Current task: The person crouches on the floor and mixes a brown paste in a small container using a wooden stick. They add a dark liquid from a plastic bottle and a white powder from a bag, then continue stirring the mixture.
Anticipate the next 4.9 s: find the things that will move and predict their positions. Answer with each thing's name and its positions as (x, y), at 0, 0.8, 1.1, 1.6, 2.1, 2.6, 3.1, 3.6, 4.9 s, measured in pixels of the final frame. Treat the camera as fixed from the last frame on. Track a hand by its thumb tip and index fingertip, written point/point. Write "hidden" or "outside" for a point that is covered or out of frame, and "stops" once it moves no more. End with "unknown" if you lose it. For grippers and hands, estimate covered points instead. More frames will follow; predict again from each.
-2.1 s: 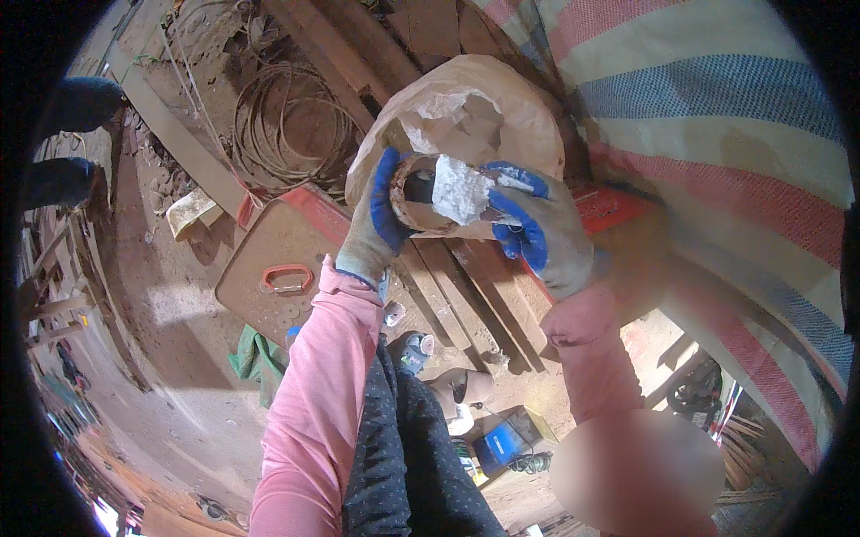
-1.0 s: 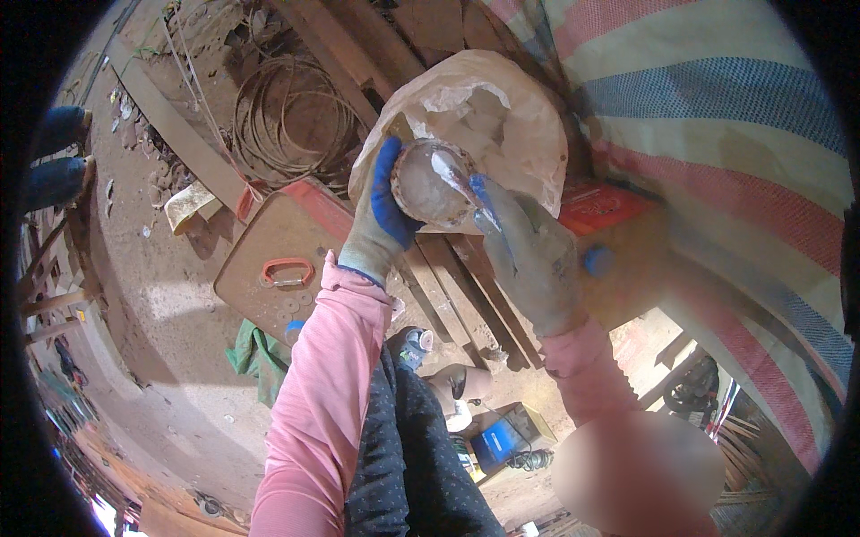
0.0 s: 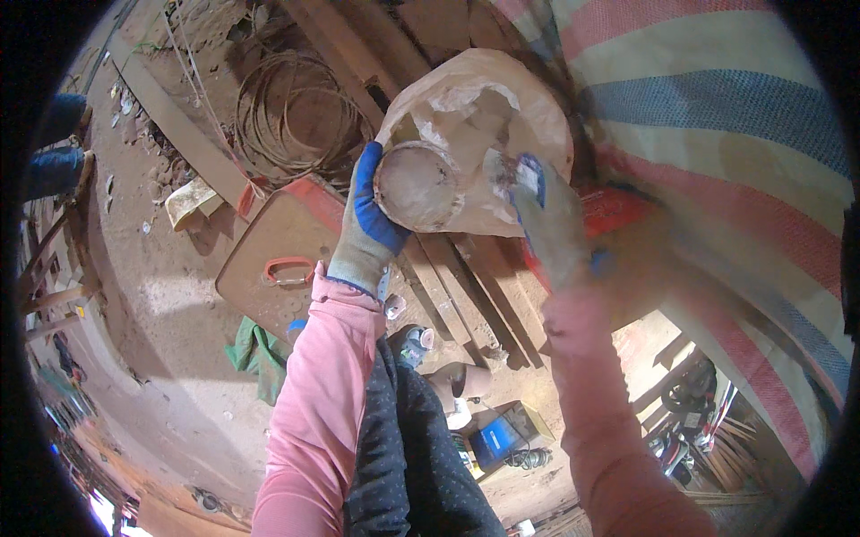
small crusty round mixing container: (417, 187) (260, 429) outside outside outside outside outside (374, 530) (384, 470)
long flat wooden stirring stick: hidden hidden hidden hidden outside outside outside outside (384, 526)
left hand: (369, 153)/(403, 142) (222, 433)/(229, 385) outside outside outside outside outside (381, 531)/(390, 529) (387, 464)/(393, 469)
right hand: (517, 181)/(530, 156) (539, 390)/(552, 366) (620, 404)/(628, 375) (645, 417)/(647, 384) outside outside outside (342, 517)/(347, 514) (385, 522)/(391, 521)

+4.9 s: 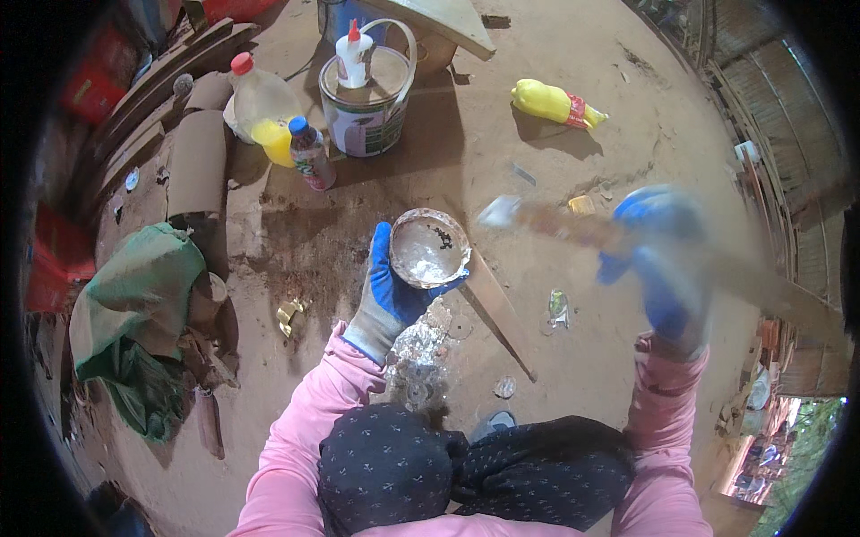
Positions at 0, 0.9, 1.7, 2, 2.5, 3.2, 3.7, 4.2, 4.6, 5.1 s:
small crusty round mixing container: (430, 248) (442, 271) (450, 271) stops
long flat wooden stirring stick: (658, 252) (558, 271) (580, 249) (595, 237) (600, 223) (602, 208) (605, 206) (608, 202) (607, 215) (605, 206)
left hand: (376, 225)/(428, 220) (395, 240)/(444, 240) (403, 238)/(452, 240) (404, 237)/(454, 240) (409, 237)/(457, 237) stops
right hand: (636, 252)/(629, 214) (490, 284)/(488, 265) (494, 271)/(495, 269) (496, 271)/(495, 257) (493, 264)/(492, 249) (488, 266)/(492, 250) (500, 260)/(498, 250) (494, 262)/(498, 250) (498, 254)/(498, 249) (500, 253)/(503, 240)

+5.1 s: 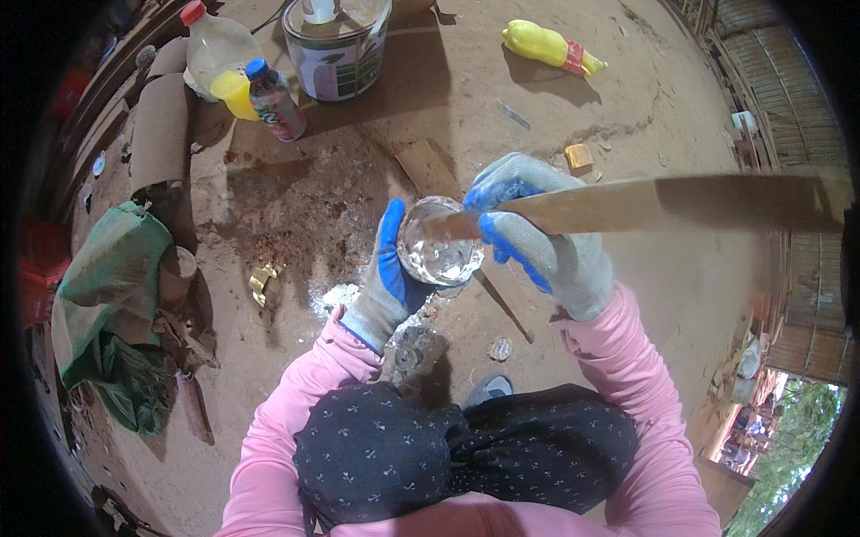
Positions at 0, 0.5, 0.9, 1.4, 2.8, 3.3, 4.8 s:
small crusty round mixing container: (439, 242) (433, 236) (434, 232) (430, 224) (431, 227) (431, 224) (420, 222)
long flat wooden stirring stick: (618, 207) (613, 204) (607, 227) (609, 242) (615, 218) (614, 241) (609, 327)
left hand: (390, 203)/(445, 202) (384, 202)/(437, 200) (382, 200)/(434, 195) (374, 198)/(427, 191) (375, 199)/(425, 190) (369, 197)/(419, 188) (366, 191)/(405, 182)
right hand: (485, 232)/(488, 217) (476, 235)/(477, 221) (478, 230)/(478, 215) (476, 229)/(471, 211) (471, 224)/(466, 209) (476, 228)/(471, 209) (515, 283)/(478, 255)

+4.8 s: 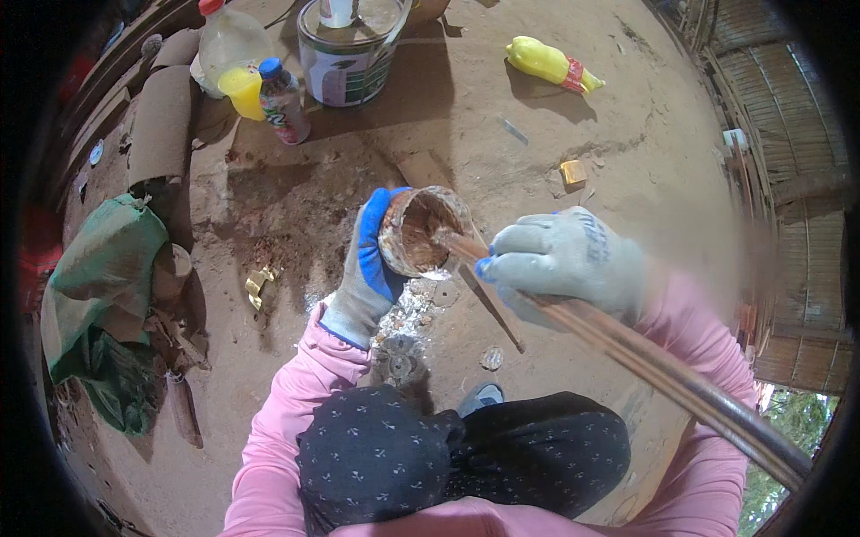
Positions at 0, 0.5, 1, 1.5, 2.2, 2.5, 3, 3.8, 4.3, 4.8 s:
long flat wooden stirring stick: (607, 336) (593, 310) (601, 287) (596, 269) (602, 278) (606, 267) (614, 256) (612, 278) (599, 292) (599, 248)
left hand: (373, 199)/(411, 192) (360, 202)/(403, 191) (357, 206)/(397, 190) (342, 212)/(398, 196) (361, 210)/(403, 200) (365, 211)/(407, 205) (369, 208)/(407, 202) (372, 210)/(417, 205) (358, 208)/(401, 197) (367, 209)/(415, 202)
right hand: (519, 293)/(487, 267) (503, 261)/(483, 242) (505, 257)/(491, 230) (497, 239)/(486, 222) (480, 262)/(467, 226) (488, 251)/(479, 229) (485, 253)/(473, 231) (488, 258)/(481, 231) (477, 261)/(468, 239) (485, 239)/(481, 217)

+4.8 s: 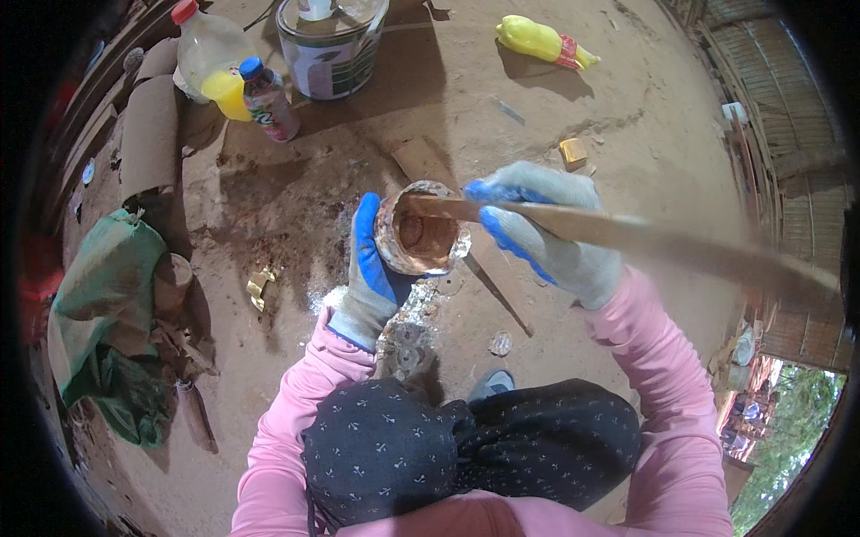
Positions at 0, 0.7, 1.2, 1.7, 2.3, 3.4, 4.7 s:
small crusty round mixing container: (421, 230) (413, 224) (433, 237) (430, 234) (417, 228) (410, 244) (421, 238)
long flat wooden stirring stick: (605, 231) (605, 296) (613, 277) (613, 330) (572, 336) (607, 309) (604, 334)
left hand: (362, 201)/(411, 191) (357, 203)/(402, 189) (382, 203)/(426, 200) (375, 203)/(420, 195) (359, 201)/(399, 187) (394, 246)/(384, 196) (363, 204)/(402, 195)
right hand: (484, 227)/(479, 203) (473, 257)/(464, 235) (507, 264)/(484, 242) (511, 292)/(479, 268) (476, 288)/(456, 255) (498, 301)/(475, 283) (502, 291)/(484, 256)

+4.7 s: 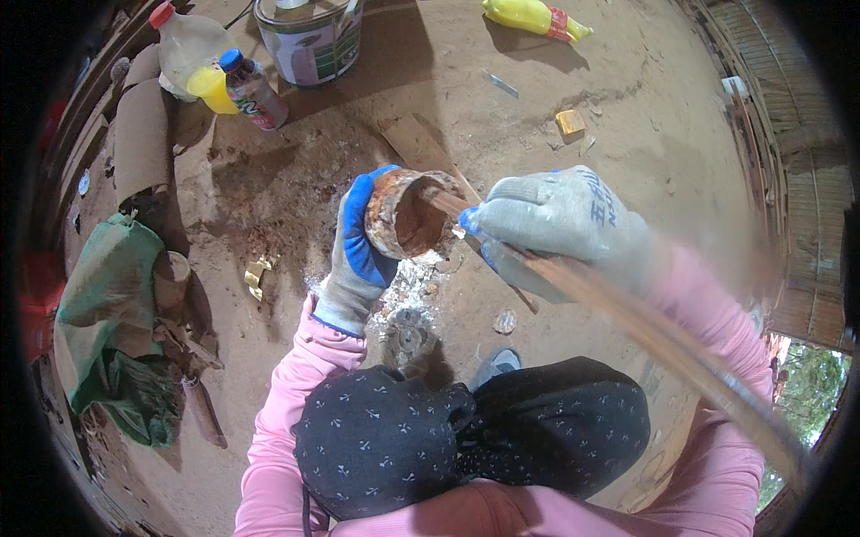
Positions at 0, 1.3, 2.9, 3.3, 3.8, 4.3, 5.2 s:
small crusty round mixing container: (413, 213) (395, 204) (420, 223) (405, 226) (416, 228) (419, 225) (417, 214)
long flat wooden stirring stick: (605, 303) (596, 238) (603, 278) (576, 322) (599, 272) (615, 281) (603, 214)
left hand: (351, 183)/(390, 171) (352, 201)/(368, 168) (357, 201)/(403, 183) (382, 224)/(392, 191) (368, 217)/(399, 182) (364, 194)/(401, 186) (359, 192)/(397, 180)
right hand: (492, 260)/(470, 223) (482, 212)/(472, 176) (482, 244)/(471, 222) (481, 269)/(459, 245) (497, 262)/(471, 239) (499, 254)/(487, 226) (499, 230)/(489, 212)

